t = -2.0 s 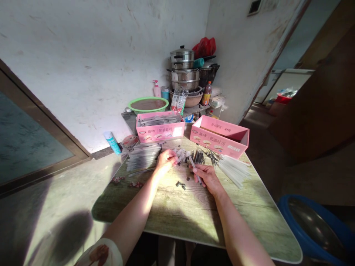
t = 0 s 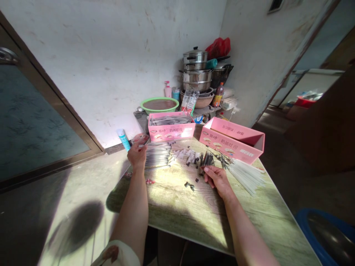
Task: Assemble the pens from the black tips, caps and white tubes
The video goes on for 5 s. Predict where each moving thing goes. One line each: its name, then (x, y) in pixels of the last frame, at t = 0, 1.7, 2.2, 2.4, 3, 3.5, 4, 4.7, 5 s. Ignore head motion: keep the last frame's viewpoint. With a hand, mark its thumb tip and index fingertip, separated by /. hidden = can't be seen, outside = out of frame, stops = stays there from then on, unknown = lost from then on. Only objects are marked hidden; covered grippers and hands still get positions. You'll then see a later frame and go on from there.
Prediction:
white pen tube: hidden hidden (221, 171) (214, 170) (215, 168) (213, 168) (220, 168) stops
left hand: (145, 145)/(143, 142) (171, 152)/(175, 149) unknown
right hand: (204, 167)/(202, 171) (236, 177)/(238, 178) (223, 162)/(224, 169) (216, 163)/(219, 169) (219, 162)/(221, 168) (217, 163)/(218, 168) (224, 162)/(225, 168) stops

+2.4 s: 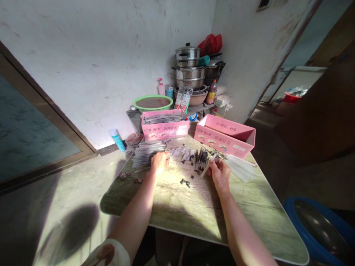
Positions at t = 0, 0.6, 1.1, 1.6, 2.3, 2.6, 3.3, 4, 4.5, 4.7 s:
white pen tube: (209, 166) (209, 164) (207, 164) (214, 164) (216, 163) (214, 163) (223, 160) (222, 160) (217, 160) (216, 160)
left hand: (167, 161)/(169, 162) (175, 159)/(178, 159) (184, 165)/(186, 164) (190, 164)/(193, 166) (195, 165)/(198, 165) (188, 164)/(194, 161) (184, 156)/(182, 155) (187, 162)/(187, 160) (193, 163)/(194, 164) (197, 171)/(199, 173)
right hand: (210, 159)/(213, 165) (213, 158)/(214, 164) (211, 159)/(212, 164) (218, 158)/(218, 163) (219, 159)/(220, 164) (218, 158)/(219, 163) (230, 157)/(231, 163) (228, 157)/(228, 163) (221, 159)/(222, 162) (220, 159)/(221, 161)

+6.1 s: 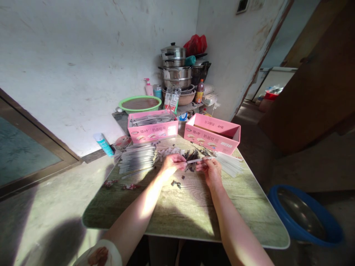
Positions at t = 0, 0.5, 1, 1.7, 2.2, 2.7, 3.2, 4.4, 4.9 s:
white pen tube: (200, 160) (200, 159) (200, 159) (199, 160) (199, 160) (203, 160) (203, 160) (194, 169) (193, 168)
left hand: (190, 164)/(186, 162) (189, 162)/(185, 159) (190, 163)/(185, 161) (190, 164)/(186, 165) (189, 164)/(185, 163) (183, 161)/(183, 161) (166, 157)/(168, 158) (186, 164)/(184, 164) (183, 160)/(185, 158)
right hand: (203, 158)/(204, 160) (203, 157)/(204, 160) (203, 156)/(203, 161) (203, 156)/(203, 161) (202, 156)/(203, 162) (205, 157)/(207, 160) (206, 157)/(208, 160) (196, 160)/(198, 165) (191, 164)/(188, 167)

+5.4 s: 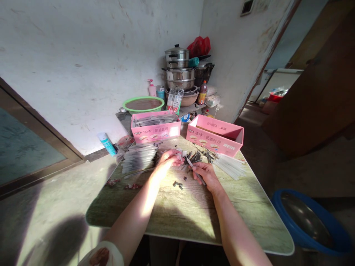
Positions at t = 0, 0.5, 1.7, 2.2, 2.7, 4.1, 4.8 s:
white pen tube: (195, 169) (192, 170) (191, 169) (185, 163) (132, 148) hidden hidden
left hand: (181, 156)/(181, 154) (185, 158)/(183, 158) (187, 158)/(184, 158) (173, 153)/(170, 150) (132, 147)/(128, 144) (164, 149)/(165, 147) (182, 164)/(184, 167)

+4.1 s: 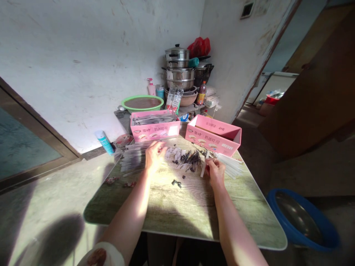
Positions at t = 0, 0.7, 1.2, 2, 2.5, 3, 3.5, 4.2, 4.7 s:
white pen tube: hidden (214, 159) (218, 158) (204, 159) (207, 160) (204, 160) stops
left hand: (164, 148)/(165, 145) (181, 163)/(183, 166) (182, 164)/(183, 166) (191, 169)/(194, 172) (189, 168)/(193, 167) (191, 162)/(188, 160) (192, 163)/(190, 162) (192, 160)/(189, 161) (193, 163)/(188, 166)

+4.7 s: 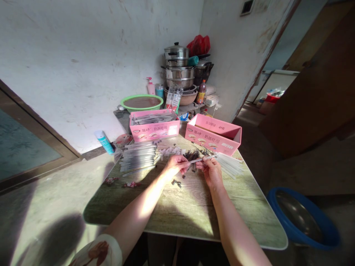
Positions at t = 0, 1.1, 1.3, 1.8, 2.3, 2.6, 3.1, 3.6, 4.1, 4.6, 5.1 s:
white pen tube: (201, 160) (201, 159) (201, 160) (201, 159) (205, 161) (204, 160) (200, 160) (199, 167) (192, 168) stops
left hand: (193, 163)/(188, 165) (191, 159)/(188, 163) (192, 162)/(188, 167) (193, 166)/(188, 165) (172, 156)/(176, 156) (176, 156)/(177, 159) (188, 165)/(185, 166) (175, 159)/(177, 159) (178, 153)/(178, 151) (184, 158)/(182, 156) (189, 161)/(188, 152)
right hand: (202, 157)/(205, 159) (202, 157)/(205, 159) (202, 157)/(204, 160) (202, 157)/(203, 160) (204, 157)/(204, 160) (203, 157)/(205, 161) (201, 158)/(203, 161) (200, 158)/(198, 160) (190, 165)/(190, 170) stops

